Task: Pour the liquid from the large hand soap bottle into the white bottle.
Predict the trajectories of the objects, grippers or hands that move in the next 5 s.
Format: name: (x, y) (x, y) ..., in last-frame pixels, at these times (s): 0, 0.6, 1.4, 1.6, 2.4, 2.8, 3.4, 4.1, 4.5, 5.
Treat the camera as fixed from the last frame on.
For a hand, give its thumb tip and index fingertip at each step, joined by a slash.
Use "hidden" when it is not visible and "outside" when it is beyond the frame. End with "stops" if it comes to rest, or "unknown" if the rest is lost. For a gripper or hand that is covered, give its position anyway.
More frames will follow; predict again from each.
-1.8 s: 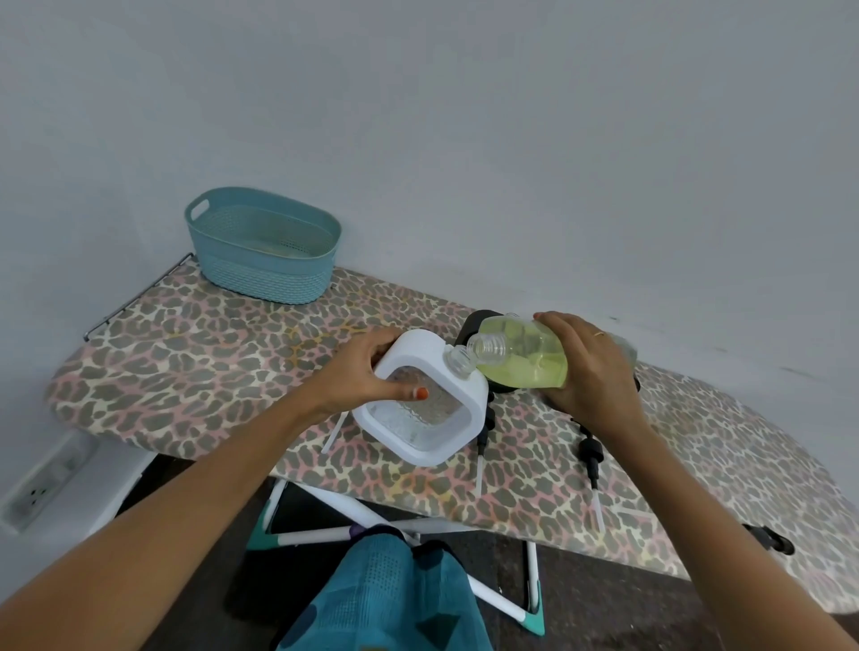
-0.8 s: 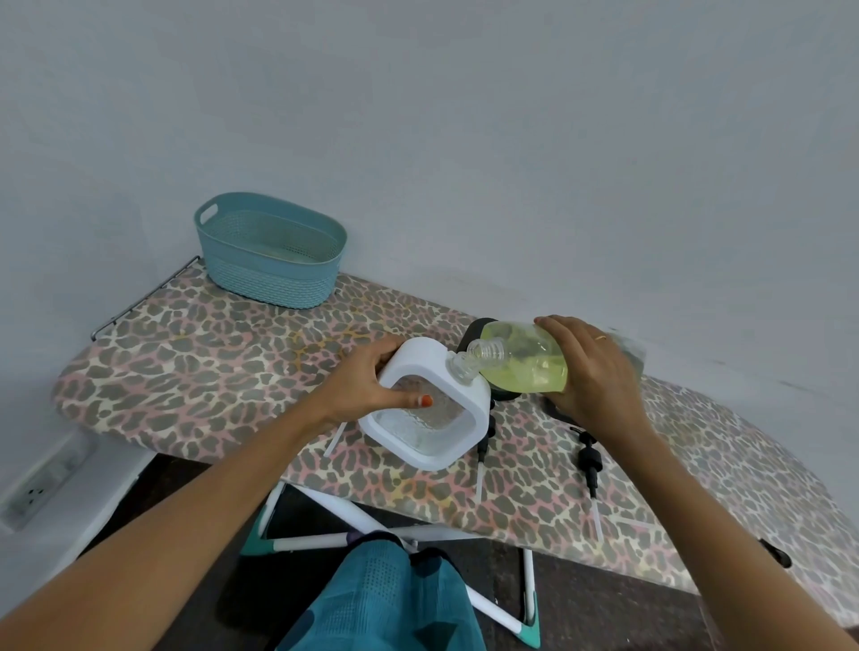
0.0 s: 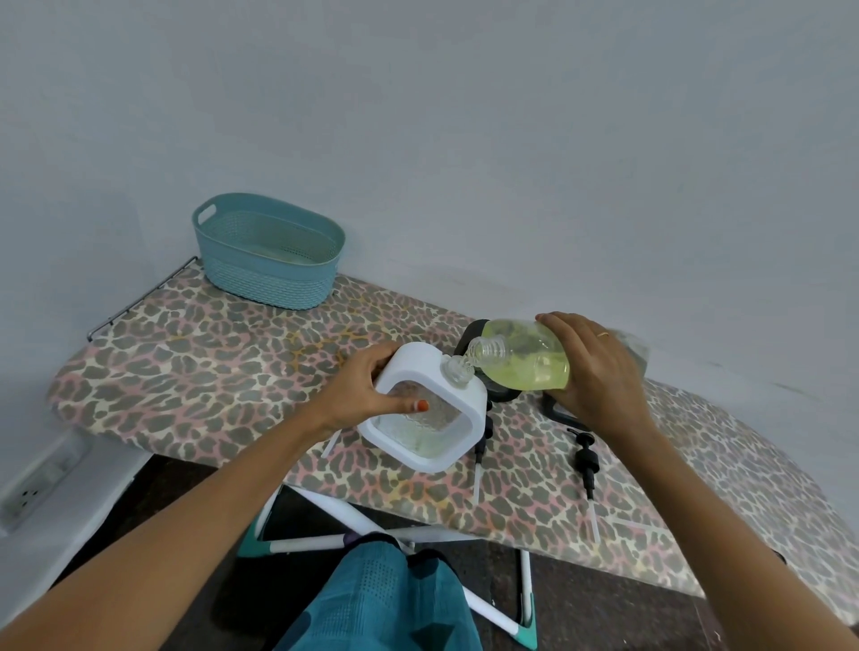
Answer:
large clear hand soap bottle: (560, 356) (566, 353) (567, 349) (567, 349) (570, 346) (571, 346) (574, 344) stops
right hand: (547, 377)/(548, 323) (549, 373)/(553, 318) (551, 370)/(553, 315) (552, 371)/(554, 315) (556, 371)/(555, 312) (556, 371)/(557, 311) (559, 369)/(559, 309) stops

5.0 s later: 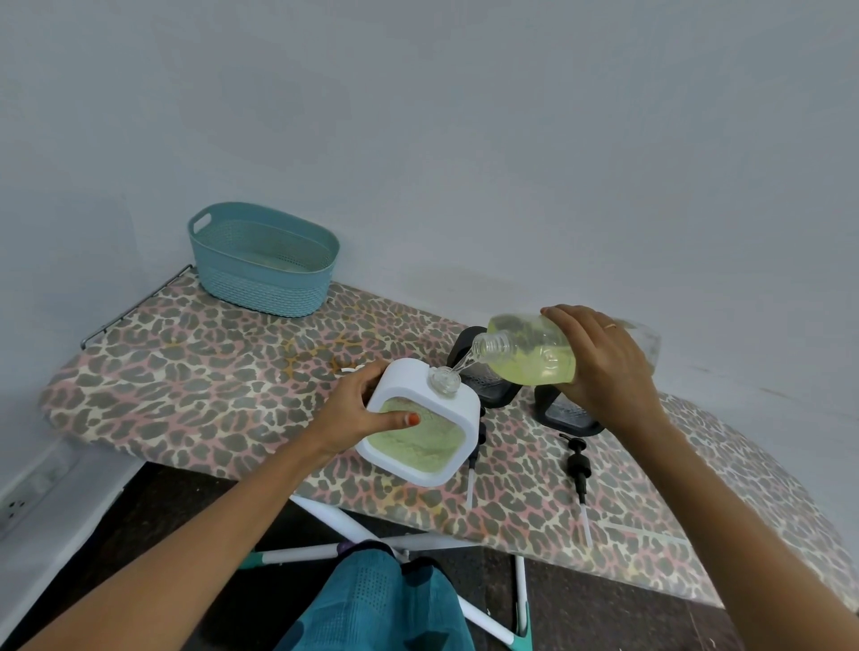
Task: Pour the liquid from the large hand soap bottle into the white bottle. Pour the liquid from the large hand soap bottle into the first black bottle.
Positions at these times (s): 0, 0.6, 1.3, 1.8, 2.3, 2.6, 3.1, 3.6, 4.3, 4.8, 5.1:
white square dispenser bottle: (419, 423) (422, 426) (421, 424) (419, 392) (398, 325) (386, 315) (382, 326) stops
large clear hand soap bottle: (568, 350) (563, 357) (547, 371) (550, 382) (569, 437) (570, 444) stops
black square dispenser bottle: (483, 368) (483, 368) (483, 368) (483, 368) (483, 368) (483, 368) (483, 368) (483, 368) (483, 368) (488, 366) (477, 338)
left hand: (420, 418)/(414, 370) (423, 418)/(416, 372) (424, 421)/(413, 373) (419, 386)/(408, 346) (388, 323)/(379, 293) (377, 316)/(368, 287) (369, 333)/(369, 299) (371, 318)/(355, 281) (484, 376)/(465, 318) (487, 375)/(471, 339) (475, 349)/(459, 313)
right hand: (549, 374)/(553, 315) (554, 376)/(549, 321) (523, 398)/(536, 340) (518, 395)/(566, 349) (542, 428)/(592, 420) (543, 441)/(598, 424) (544, 443)/(600, 428) (542, 442)/(592, 435) stops

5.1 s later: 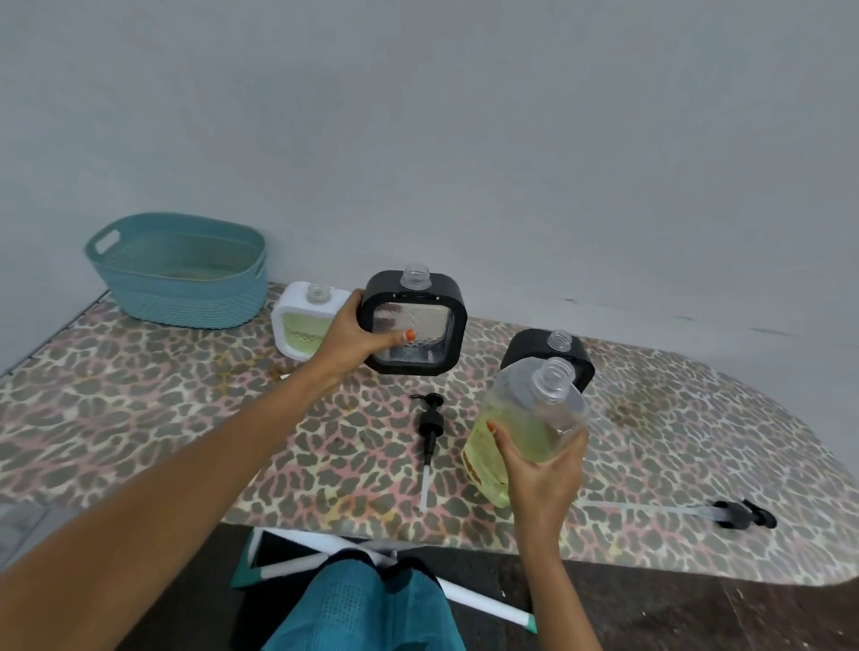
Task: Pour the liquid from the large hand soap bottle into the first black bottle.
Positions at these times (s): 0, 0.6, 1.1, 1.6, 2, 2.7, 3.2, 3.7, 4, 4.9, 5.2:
large clear hand soap bottle: (525, 428) (509, 416) (495, 404) (495, 402) (500, 398) (505, 395) (511, 392) (513, 388) (516, 386) (524, 379) (527, 377)
black square dispenser bottle: (412, 322) (325, 412) (334, 464) (347, 470) (352, 471) stops
left hand: (411, 335)/(390, 298) (324, 416)/(312, 361) (338, 459)/(340, 394) (351, 467)/(356, 407) (357, 468)/(359, 409) (359, 468)/(362, 410) (362, 467)/(364, 411) (361, 469)/(364, 412) stops
right hand: (489, 426)/(549, 408) (470, 418)/(532, 388) (462, 434)/(491, 365) (462, 438)/(486, 369) (474, 428)/(485, 364) (481, 422)/(485, 359) (486, 419)/(488, 356) (492, 415)/(491, 352) (501, 413)/(494, 351) (510, 406)/(501, 345) (515, 410)/(503, 345)

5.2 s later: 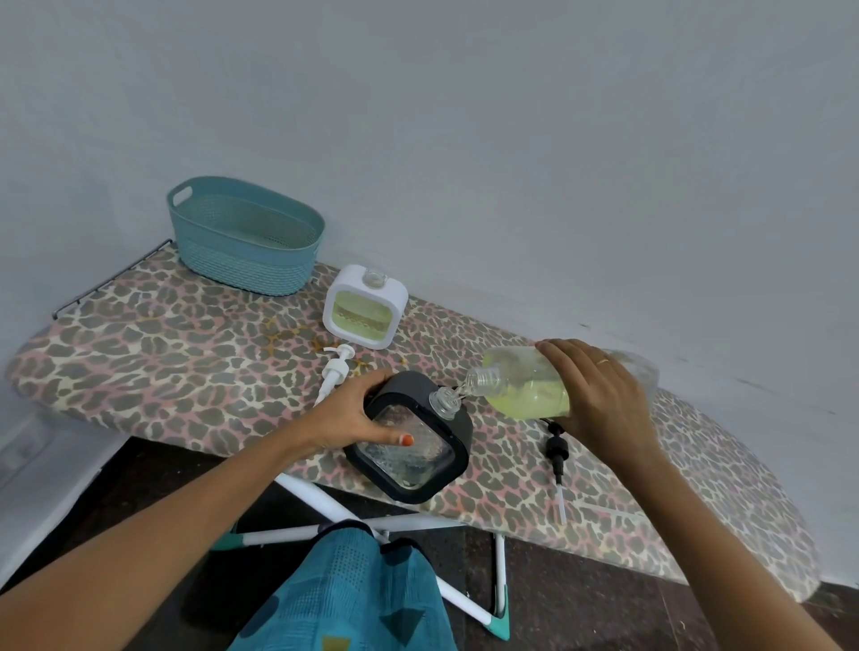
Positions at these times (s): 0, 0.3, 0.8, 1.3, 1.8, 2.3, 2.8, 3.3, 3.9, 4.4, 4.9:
large clear hand soap bottle: (562, 381) (565, 381) (567, 380) (570, 378) (573, 377) (574, 377) (576, 375) (578, 374) (581, 375) (580, 375) (571, 382)
right hand: (545, 409)/(548, 350) (548, 411)/(549, 349) (550, 409)/(552, 349) (551, 404)/(554, 345) (561, 404)/(557, 346) (562, 403)/(557, 346) (561, 399)/(560, 343) (567, 399)/(562, 343) (559, 402)/(565, 342) (565, 400)/(562, 344) (561, 409)/(552, 351)

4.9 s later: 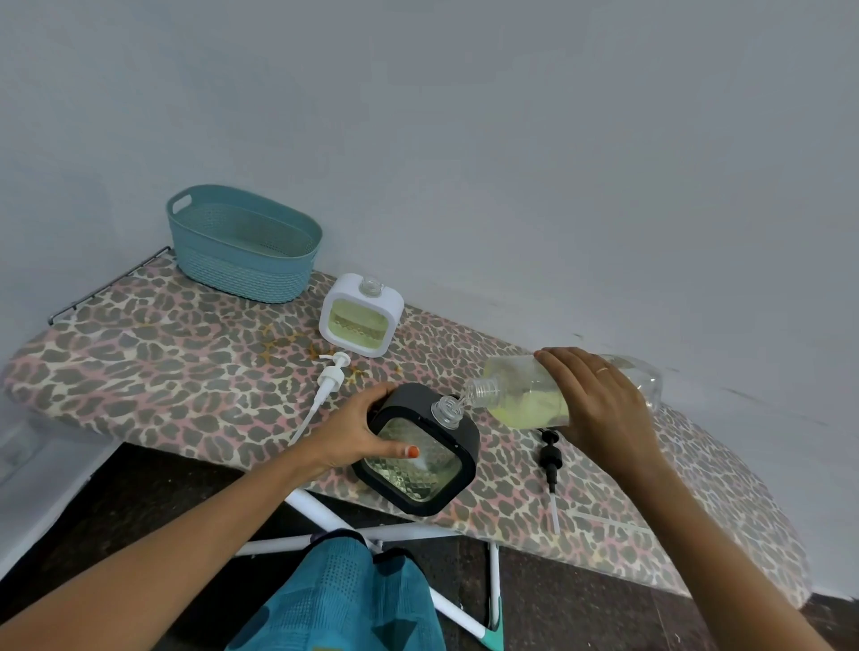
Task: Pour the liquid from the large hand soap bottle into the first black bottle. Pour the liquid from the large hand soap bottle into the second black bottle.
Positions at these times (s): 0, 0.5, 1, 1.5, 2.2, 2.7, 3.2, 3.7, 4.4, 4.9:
large clear hand soap bottle: (564, 391) (554, 402) (544, 401) (561, 444) (561, 453) (566, 451) (569, 452) (567, 452) (566, 453) (560, 446)
black square dispenser bottle: (416, 450) (418, 451) (435, 420) (467, 367) (467, 358) stops
black square dispenser bottle: (563, 380) (563, 380) (563, 380) (563, 380) (563, 380) (563, 380) (563, 380) (571, 387) (533, 337) (438, 405)
left hand: (416, 452)/(417, 399) (426, 453)/(424, 396) (440, 419)/(430, 372) (464, 370)/(449, 332) (465, 364)/(452, 330) (476, 359)/(449, 302) (569, 399)/(546, 341) (553, 399)/(540, 365) (516, 346)/(492, 302) (423, 416)/(413, 365)
right hand: (554, 418)/(545, 360) (540, 434)/(539, 370) (514, 426)/(561, 373) (535, 432)/(578, 428) (535, 439)/(585, 434) (536, 440)/(580, 436) (544, 440)/(588, 435) (542, 439)/(586, 434) (535, 443)/(584, 436) (530, 438)/(576, 423)

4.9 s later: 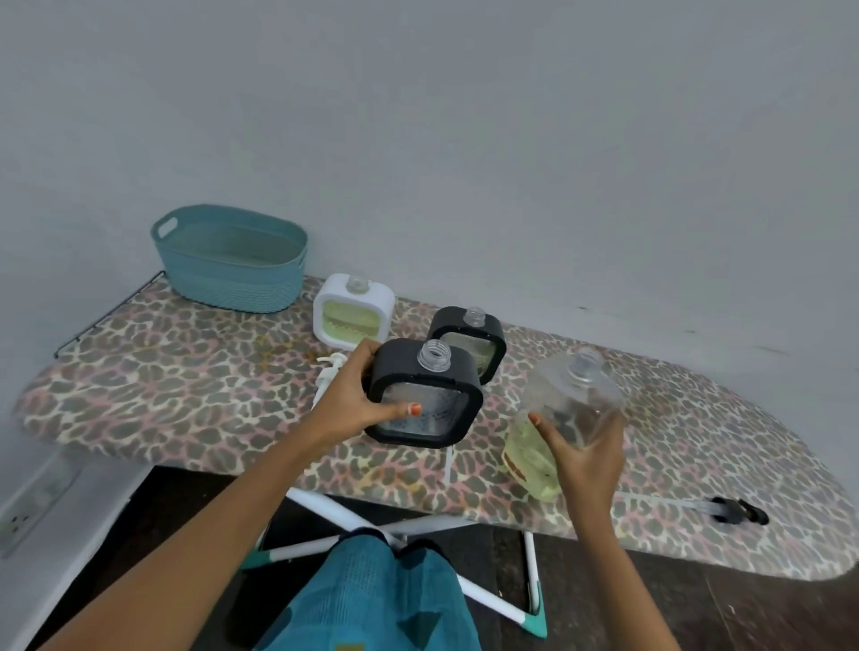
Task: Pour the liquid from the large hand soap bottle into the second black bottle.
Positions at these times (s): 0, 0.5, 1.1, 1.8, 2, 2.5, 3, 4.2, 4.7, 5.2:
large clear hand soap bottle: (562, 423) (540, 386) (550, 381) (562, 375) (564, 374) (571, 371) (578, 368) (585, 364) stops
black square dispenser bottle: (423, 393) (412, 429) (403, 433) (409, 436) stops
left hand: (416, 407)/(401, 357) (414, 430)/(409, 375) (414, 434)/(413, 381) (422, 438)/(418, 389) stops
right hand: (529, 418)/(578, 397) (513, 416)/(548, 352) (540, 415)/(539, 348) (552, 410)/(540, 346) (555, 406)/(540, 346) (567, 396)/(545, 344) (580, 389)/(551, 342) (589, 379)/(555, 336) (591, 373)/(554, 333) (598, 369)/(557, 331)

